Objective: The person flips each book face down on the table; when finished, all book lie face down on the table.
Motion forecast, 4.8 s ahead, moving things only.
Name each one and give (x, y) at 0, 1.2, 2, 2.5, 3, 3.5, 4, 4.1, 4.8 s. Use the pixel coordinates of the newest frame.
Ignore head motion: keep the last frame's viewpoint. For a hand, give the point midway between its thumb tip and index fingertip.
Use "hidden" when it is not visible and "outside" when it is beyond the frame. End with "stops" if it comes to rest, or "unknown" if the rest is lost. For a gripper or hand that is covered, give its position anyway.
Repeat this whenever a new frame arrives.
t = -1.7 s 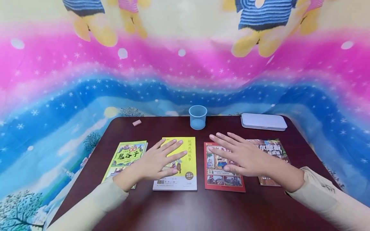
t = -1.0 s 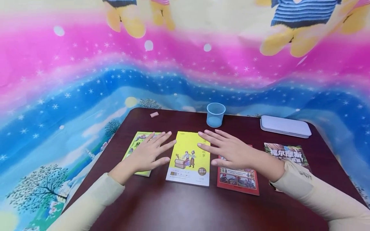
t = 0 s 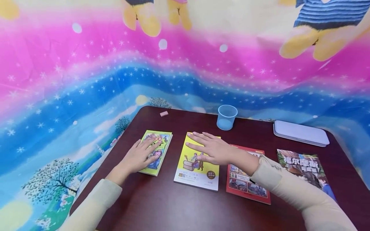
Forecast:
lime green book: (153, 152) (153, 152) (153, 152) (153, 152) (153, 152) (151, 150) (151, 142) (153, 142) (158, 142)
left hand: (161, 150) (148, 152) (145, 155) (144, 154) (139, 160) (138, 159) (140, 147) (144, 145) (157, 150)
right hand: (194, 152) (181, 149) (174, 143) (167, 144) (167, 143) (168, 142) (166, 138) (166, 135) (166, 119)

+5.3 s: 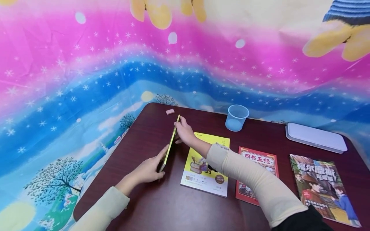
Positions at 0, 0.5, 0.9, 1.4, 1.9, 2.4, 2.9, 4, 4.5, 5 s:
lime green book: (171, 145) (169, 146) (165, 149) stops
left hand: (168, 159) (164, 163) (160, 165) (158, 167) (156, 166) (155, 164) (157, 163) (198, 150) (206, 155) (206, 157)
right hand: (178, 118) (182, 124) (183, 129) (185, 134) (184, 136) (182, 133) (184, 135) (218, 135) (222, 137) (222, 138)

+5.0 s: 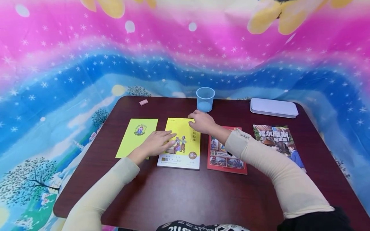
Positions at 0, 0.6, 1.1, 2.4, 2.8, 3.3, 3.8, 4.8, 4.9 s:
yellow and white book: (180, 142) (180, 142) (180, 142) (180, 142) (180, 142) (175, 133) (177, 133) (182, 129) (182, 128)
left hand: (177, 139) (174, 141) (173, 144) (167, 149) (167, 151) (167, 130) (174, 129) (182, 142) (182, 142)
right hand: (190, 120) (189, 122) (191, 124) (196, 131) unknown

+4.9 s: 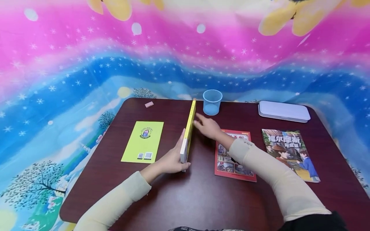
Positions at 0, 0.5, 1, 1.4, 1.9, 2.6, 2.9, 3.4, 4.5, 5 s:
yellow and white book: (189, 133) (195, 135) (195, 142) (193, 143) (191, 143) stops
left hand: (189, 147) (194, 154) (191, 160) (188, 161) (185, 161) (184, 161) (182, 161) (181, 161) (190, 154) (205, 153)
right hand: (195, 117) (204, 105) (211, 113) (213, 120) (214, 122) (213, 131) (212, 132) (211, 131) (231, 118) (249, 125)

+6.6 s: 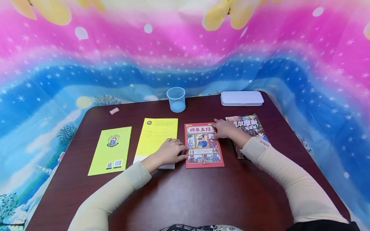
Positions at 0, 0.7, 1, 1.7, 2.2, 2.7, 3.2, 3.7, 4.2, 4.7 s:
red book: (204, 144) (204, 144) (204, 144) (203, 143) (198, 135) (197, 134) (197, 134) (195, 133) (197, 132) (200, 130)
left hand: (190, 154) (193, 155) (196, 156) (196, 151) (192, 136) (199, 139) (197, 138) (197, 138) (198, 141) (201, 144)
right hand: (214, 130) (213, 134) (213, 134) (214, 134) (208, 131) (204, 131) (203, 131) unknown

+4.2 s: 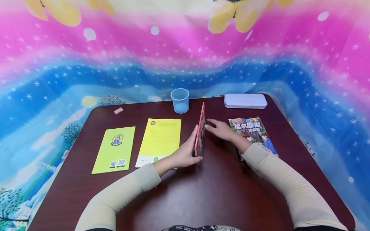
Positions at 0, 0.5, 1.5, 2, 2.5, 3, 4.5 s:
red book: (201, 133) (203, 131) (211, 136) (209, 139) (206, 143) stops
left hand: (202, 142) (204, 145) (209, 152) (206, 156) (203, 160) (203, 161) (206, 163)
right hand: (208, 122) (208, 104) (222, 109) (223, 115) (222, 123) (221, 125) (219, 125)

